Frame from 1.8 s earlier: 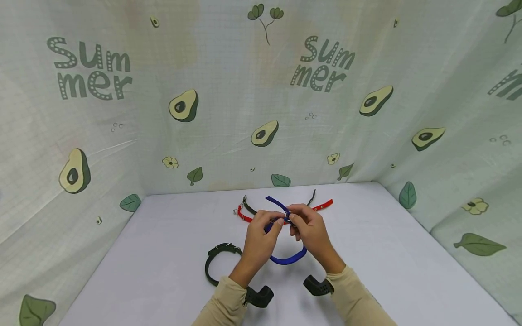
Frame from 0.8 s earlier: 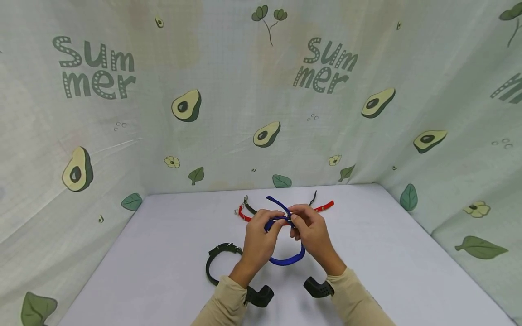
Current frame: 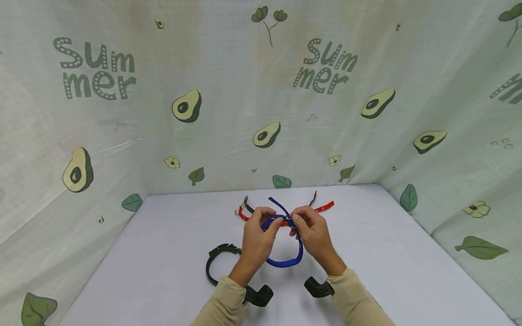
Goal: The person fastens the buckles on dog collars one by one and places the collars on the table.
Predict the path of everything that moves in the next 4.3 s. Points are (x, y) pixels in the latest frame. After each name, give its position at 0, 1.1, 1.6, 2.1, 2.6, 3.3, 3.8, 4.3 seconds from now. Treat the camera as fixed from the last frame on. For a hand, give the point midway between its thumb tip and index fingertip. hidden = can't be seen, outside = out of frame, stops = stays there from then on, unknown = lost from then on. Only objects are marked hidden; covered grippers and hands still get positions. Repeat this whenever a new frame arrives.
left hand: (281, 218) (289, 226) (286, 223) stops

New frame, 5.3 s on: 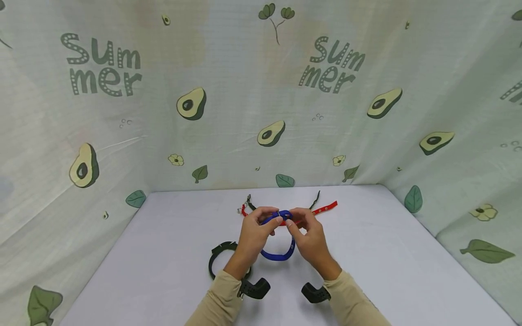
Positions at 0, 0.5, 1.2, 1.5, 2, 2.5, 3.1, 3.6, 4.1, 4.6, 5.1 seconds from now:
blue dog collar: (278, 257) (279, 258) (280, 259) (278, 255) (274, 259) (273, 266) (277, 274) (274, 276) (274, 281) stops
left hand: (282, 217) (281, 216) (282, 218) (279, 217) (275, 220) (270, 225) (266, 235) (260, 241) (259, 250) (256, 256) (258, 259)
right hand: (291, 219) (288, 221) (288, 221) (286, 222) (287, 238) (286, 242) (285, 243) (285, 253) (285, 257) stops

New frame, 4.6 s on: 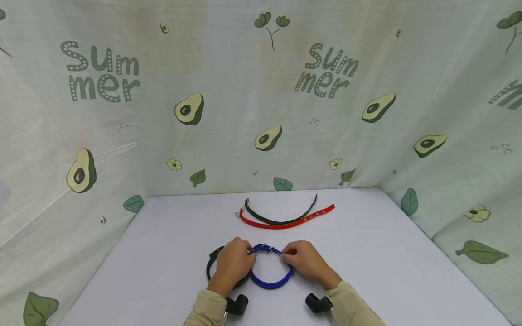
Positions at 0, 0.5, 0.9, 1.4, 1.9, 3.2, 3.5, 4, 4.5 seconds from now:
left hand: (253, 259) (256, 262) (256, 258) (252, 246) (251, 238) (251, 226) stops
right hand: (281, 261) (284, 261) (285, 259) (303, 233) (317, 218) (317, 220) (317, 219) (317, 224) (320, 225)

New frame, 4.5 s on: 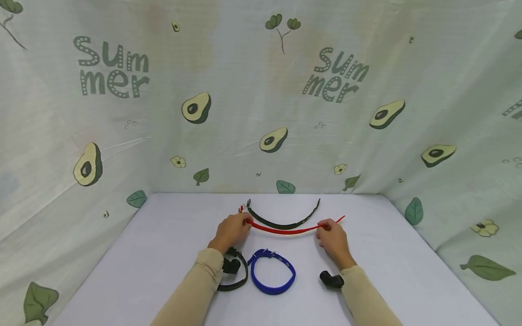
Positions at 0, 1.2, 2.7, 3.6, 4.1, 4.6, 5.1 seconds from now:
red dog collar: (286, 232) (289, 257) (290, 281) (291, 296) (290, 305) stops
left hand: (252, 228) (258, 236) (255, 238) (263, 241) (265, 245) (269, 243) (272, 245)
right hand: (322, 230) (327, 233) (318, 233) (307, 239) (301, 243) (293, 251) (290, 254)

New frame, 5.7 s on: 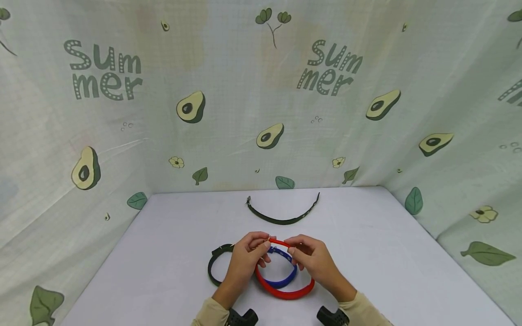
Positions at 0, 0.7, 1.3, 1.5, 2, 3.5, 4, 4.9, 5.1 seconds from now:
red dog collar: (288, 295) (287, 298) (287, 300) (286, 301) (286, 300) (292, 310) (295, 306) (288, 293) (288, 291)
left hand: (271, 242) (271, 243) (274, 243) (273, 242) (273, 242) (280, 245) (282, 245) (268, 236) (265, 234)

